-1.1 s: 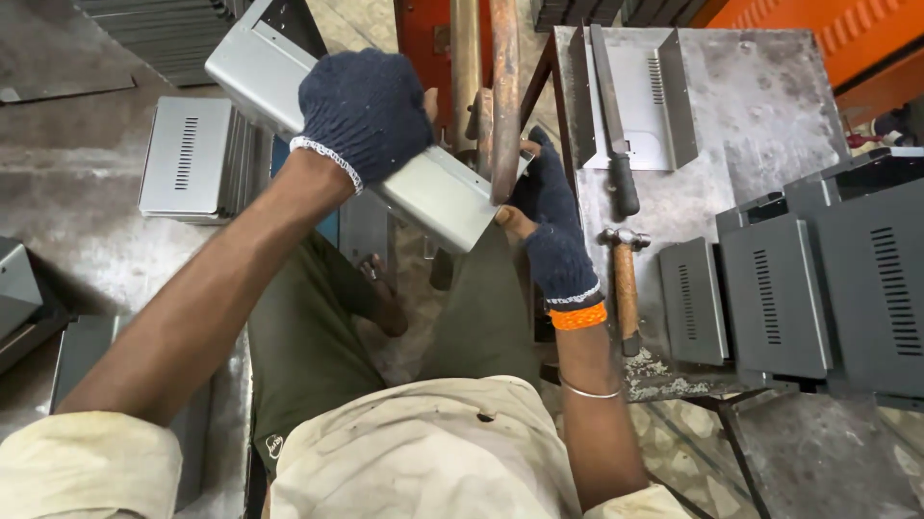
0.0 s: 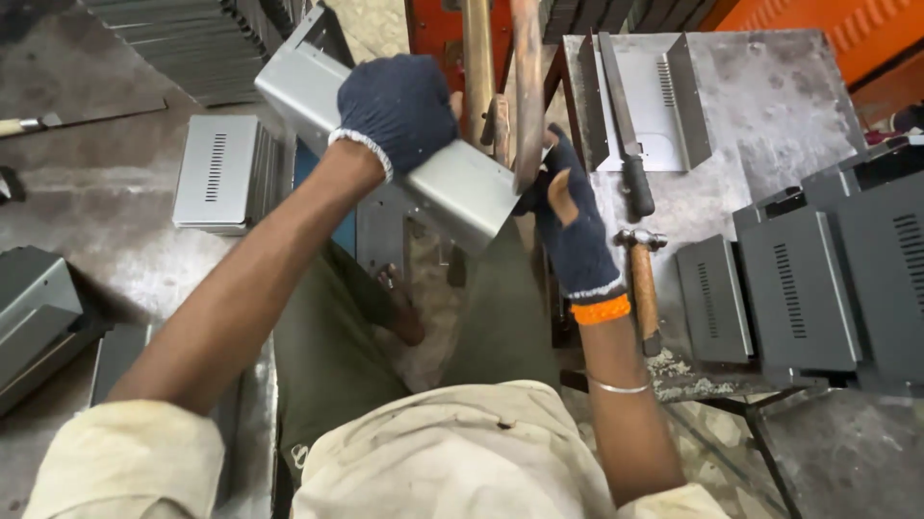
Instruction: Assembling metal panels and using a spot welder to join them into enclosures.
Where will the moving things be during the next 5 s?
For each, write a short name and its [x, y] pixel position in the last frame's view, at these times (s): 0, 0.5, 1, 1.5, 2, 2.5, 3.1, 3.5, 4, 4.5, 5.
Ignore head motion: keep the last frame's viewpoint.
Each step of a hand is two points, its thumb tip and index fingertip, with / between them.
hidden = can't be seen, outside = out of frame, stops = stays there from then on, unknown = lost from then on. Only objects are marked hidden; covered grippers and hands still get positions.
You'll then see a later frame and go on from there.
light grey folded metal panel: [397, 141] [404, 138] [410, 140] [406, 166] [416, 298] [410, 325] [426, 293] [429, 284] [443, 285] [479, 289] [487, 299]
long metal file with black handle: [624, 123] [624, 123] [624, 123] [624, 123] [624, 123] [624, 123] [626, 129] [629, 145] [635, 202] [644, 234] [603, 251]
left hand: [453, 101]/[436, 111] [456, 114]/[447, 97] [457, 118]/[442, 112] [464, 130]/[436, 146] [480, 259]/[442, 286] [483, 285]/[437, 309] [498, 270]/[454, 287] [497, 265]/[451, 279] [510, 264]/[465, 283] [538, 280]/[494, 282] [552, 289]/[510, 287]
right hand: [559, 175]/[538, 134] [587, 158]/[535, 141] [577, 165]/[532, 157] [595, 183]/[556, 157] [638, 275]/[648, 275] [536, 306]/[545, 306] [627, 217]/[642, 206] [633, 226]/[648, 219] [631, 264]/[661, 240] [641, 346]/[644, 304] [627, 378]/[631, 314]

